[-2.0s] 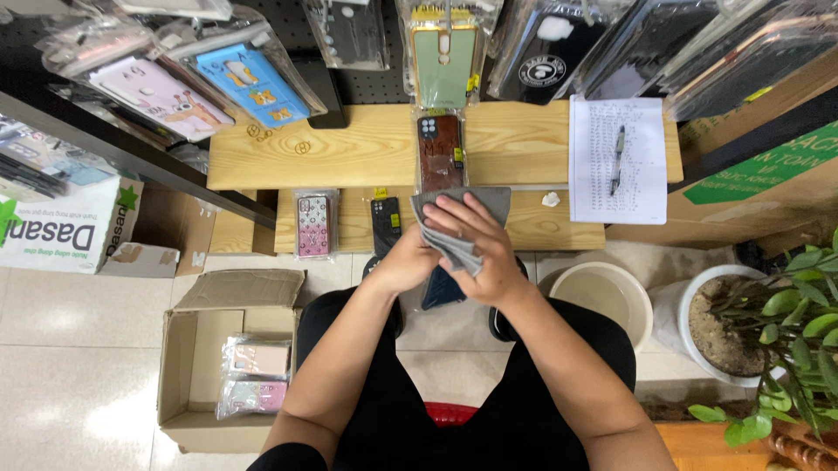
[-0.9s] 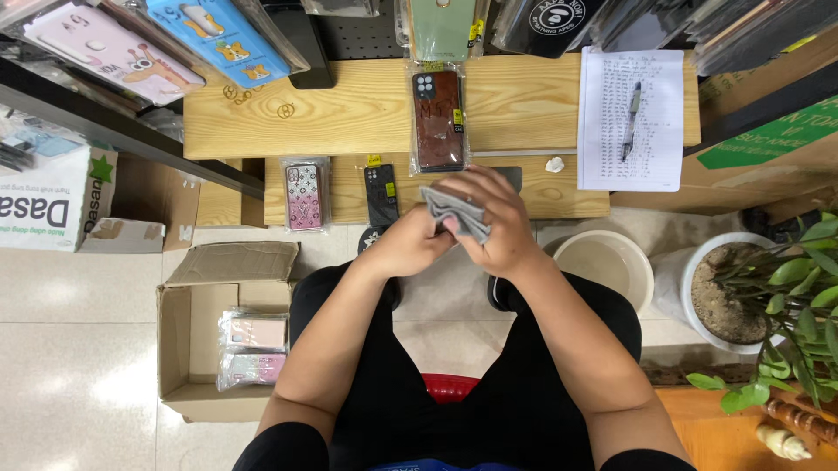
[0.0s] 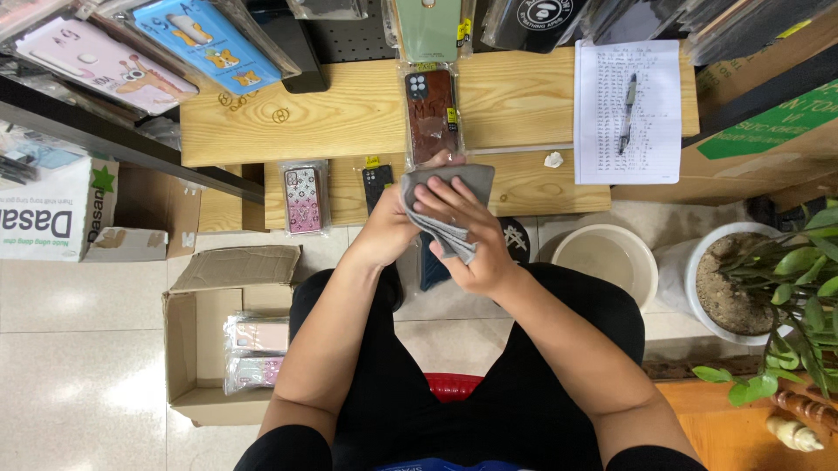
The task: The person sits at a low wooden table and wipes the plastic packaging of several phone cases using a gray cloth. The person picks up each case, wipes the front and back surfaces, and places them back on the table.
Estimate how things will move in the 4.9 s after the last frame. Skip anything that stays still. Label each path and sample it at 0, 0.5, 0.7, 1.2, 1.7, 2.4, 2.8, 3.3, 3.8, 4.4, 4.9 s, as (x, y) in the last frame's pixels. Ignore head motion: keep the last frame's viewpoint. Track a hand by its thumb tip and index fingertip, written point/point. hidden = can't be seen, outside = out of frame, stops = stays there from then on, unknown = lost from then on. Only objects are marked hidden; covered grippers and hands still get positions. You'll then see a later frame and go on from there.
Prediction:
gray cloth: (445, 203) (457, 210) (454, 209) (498, 190) (451, 204) (494, 167) (451, 202) (466, 197) (470, 188) (489, 187) (487, 174)
dark blue phone case in plastic bag: (433, 259) (438, 254) (440, 256) (429, 233) (441, 272) (452, 246) (434, 254) (435, 261) (446, 258) (436, 224) (460, 248)
left hand: (452, 216)/(455, 172) (439, 224)/(444, 159) (453, 230)/(453, 164) (426, 212)/(419, 150) (452, 233)/(458, 182) (453, 236)/(464, 172) (439, 225)/(443, 150) (446, 232)/(460, 184) (448, 235)/(462, 183) (439, 208)/(440, 155) (464, 241)/(469, 179)
right hand: (426, 246)/(413, 212) (456, 232)/(438, 213) (456, 231)/(430, 215) (506, 179)/(497, 196) (426, 245)/(406, 211) (494, 175)/(486, 184) (433, 223)/(430, 185) (440, 238)/(430, 186) (449, 209)/(439, 178) (505, 210)/(506, 203) (481, 178)/(470, 170)

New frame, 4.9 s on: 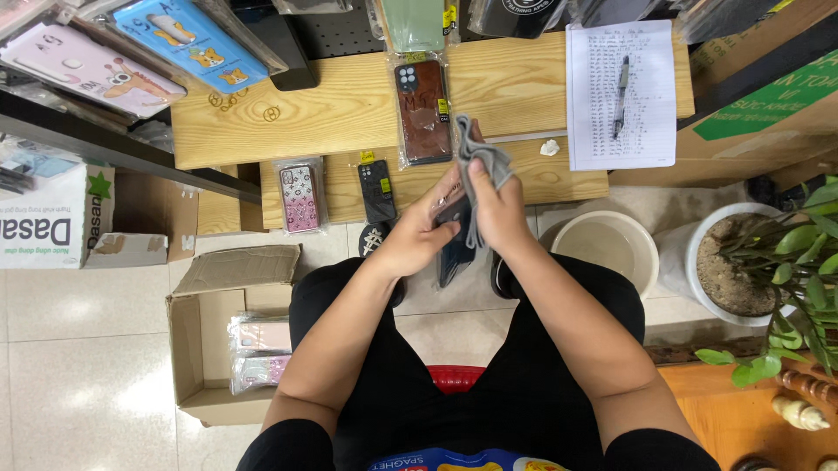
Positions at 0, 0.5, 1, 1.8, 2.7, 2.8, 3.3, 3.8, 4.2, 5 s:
gray cloth: (481, 164) (451, 182) (449, 180) (461, 179) (465, 207) (461, 208) (477, 179) (452, 180) (495, 144) (475, 174)
dark blue phone case in plastic bag: (456, 238) (438, 253) (427, 255) (413, 238) (406, 193) (402, 189) (376, 147) (409, 170) (449, 198) (423, 152)
left hand: (460, 232)/(462, 169) (449, 203)/(438, 145) (445, 211)/(461, 191) (416, 206)/(411, 144) (376, 138)/(378, 129) (368, 136)/(369, 125) (378, 146)/(382, 135) (418, 171)/(416, 162) (455, 206)/(461, 193) (410, 162)/(420, 147)
right hand: (474, 168)/(463, 160) (442, 203)/(439, 172) (437, 204)/(425, 181) (457, 197)/(446, 179) (451, 190)/(456, 186) (435, 204)/(436, 191) (481, 154)/(501, 158) (447, 211)/(433, 164) (493, 163)/(479, 142) (486, 169)/(493, 151)

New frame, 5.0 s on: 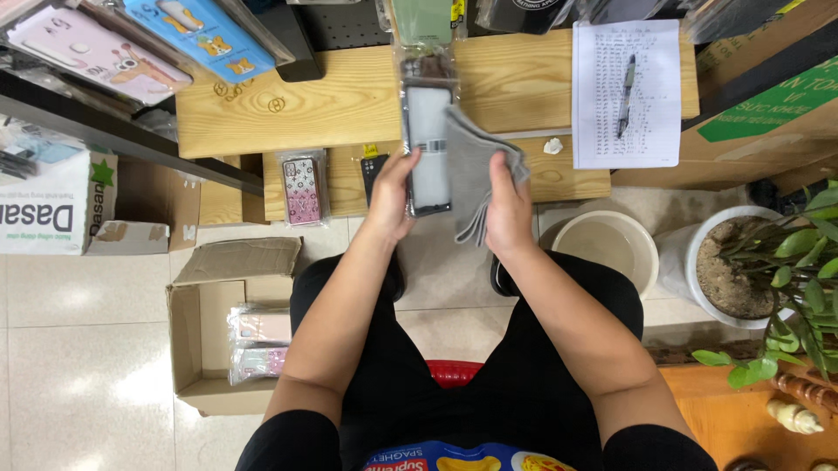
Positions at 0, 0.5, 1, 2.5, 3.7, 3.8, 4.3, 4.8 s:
gray cloth: (479, 167) (446, 177) (516, 132) (535, 120) (527, 133) (521, 140) (443, 184) (509, 133)
dark blue phone case in plastic bag: (428, 144) (448, 131) (487, 221) (480, 189) (456, 168) (436, 148) (445, 136) (483, 216)
left hand: (415, 154)/(425, 139) (400, 159)/(444, 151) (489, 222)/(499, 180) (466, 226)/(472, 170) (433, 179)/(444, 154) (415, 158)/(437, 142) (404, 151)/(453, 153) (492, 224)/(491, 177)
right hand: (491, 163)/(498, 145) (404, 221)/(403, 168) (509, 148)/(503, 108) (559, 120)/(551, 98) (550, 146)/(545, 125) (515, 164)/(516, 140) (417, 220)/(415, 168) (504, 149)/(502, 105)

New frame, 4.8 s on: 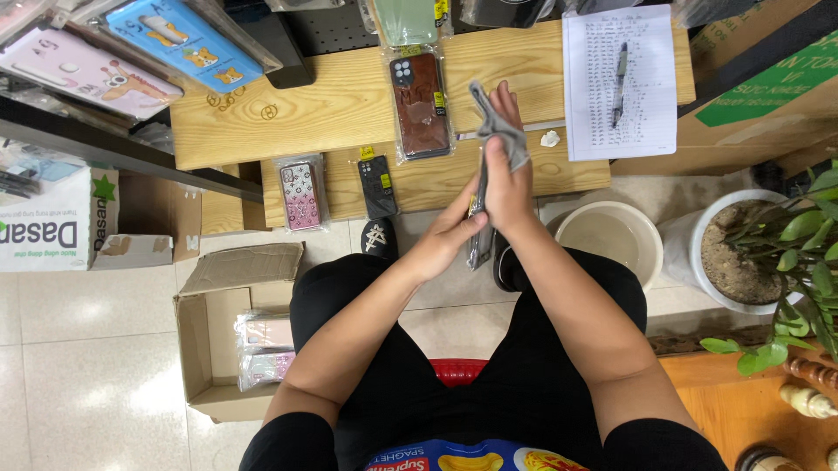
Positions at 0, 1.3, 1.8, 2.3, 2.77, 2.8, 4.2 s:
gray cloth: (499, 128) (466, 142) (523, 121) (437, 179) (505, 121) (507, 121) (461, 153)
dark blue phone case in plastic bag: (478, 213) (456, 212) (427, 148) (404, 136) (458, 178) (458, 179) (380, 149)
left hand: (487, 221)/(484, 173) (454, 184)/(473, 164) (395, 163)/(422, 149) (395, 163)/(395, 127) (443, 206)/(444, 153) (444, 209)/(446, 156) (424, 165)/(418, 152)
right hand: (495, 145)/(492, 100) (463, 173)/(474, 115) (546, 127)/(540, 108) (429, 203)/(431, 154) (504, 143)/(497, 110) (508, 139)/(497, 115) (456, 173)/(460, 128)

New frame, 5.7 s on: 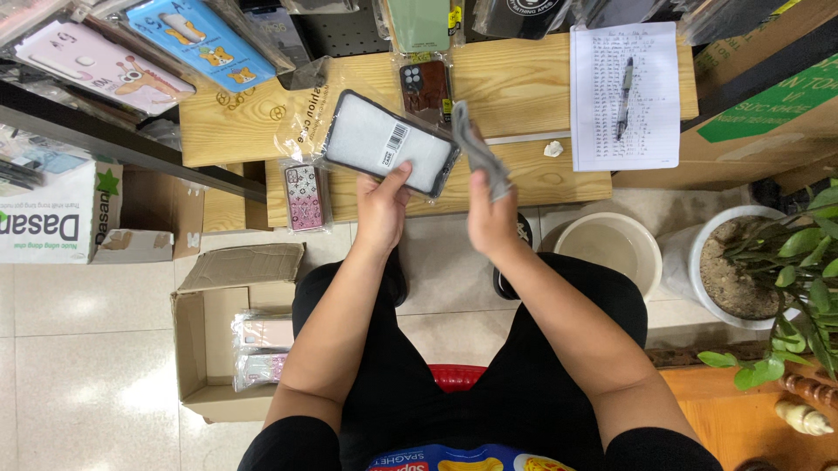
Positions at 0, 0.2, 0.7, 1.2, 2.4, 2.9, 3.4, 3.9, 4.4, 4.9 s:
gray cloth: (479, 152) (458, 171) (496, 153) (456, 168) (464, 167) (435, 198) (440, 200) (490, 152) (449, 176) (457, 190)
dark blue phone case in plastic bag: (385, 143) (392, 146) (450, 174) (437, 202) (458, 228) (443, 241) (443, 234) (444, 225) (440, 236) (447, 246)
left hand: (412, 164)/(404, 144) (418, 176)/(419, 159) (456, 204)/(467, 194) (418, 160)/(435, 161) (441, 185)/(466, 165) (450, 209)/(457, 189) (454, 214)/(464, 219) (447, 216)/(467, 182) (433, 208)/(448, 177) (446, 207)/(451, 156)
right hand: (485, 172)/(483, 141) (447, 191)/(449, 150) (499, 156)/(495, 139) (451, 199)/(440, 153) (449, 202)/(451, 145) (436, 236)/(412, 196) (422, 227)/(417, 194) (490, 151)/(484, 150) (441, 200)/(433, 179) (446, 208)/(436, 191)

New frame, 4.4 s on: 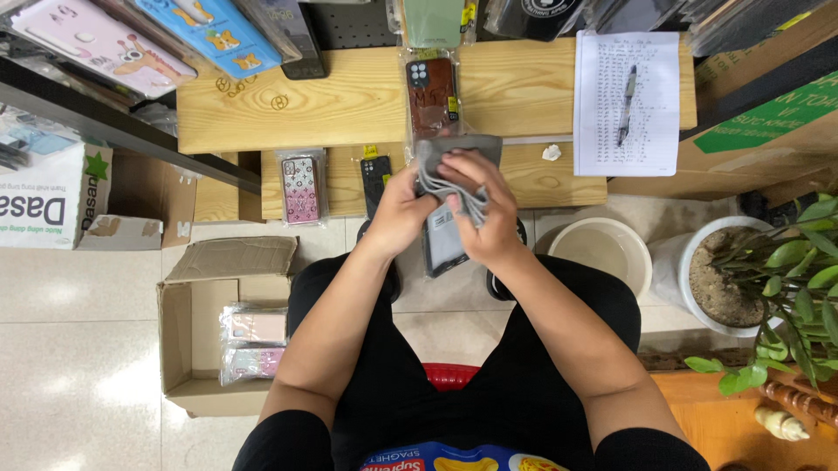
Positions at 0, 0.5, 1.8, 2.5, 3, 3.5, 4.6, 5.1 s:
gray cloth: (458, 173) (466, 187) (496, 152) (464, 175) (466, 170) (489, 155) (464, 185) (469, 185)
dark blue phone case in plastic bag: (444, 233) (452, 243) (457, 236) (452, 250) (456, 248) (445, 235) (443, 247) (442, 242)
left hand: (438, 205)/(454, 174) (451, 204)/(460, 153) (451, 232)/(471, 156) (449, 239)/(464, 187) (451, 233)/(462, 169) (439, 217)/(447, 149) (451, 218)/(456, 156) (439, 214)/(441, 143)
right hand: (449, 197)/(442, 175) (455, 205)/(445, 187) (489, 159)/(483, 149) (453, 215)/(437, 168) (464, 197)/(458, 153) (496, 168)/(494, 149) (458, 227)/(439, 187) (473, 214)/(449, 183)

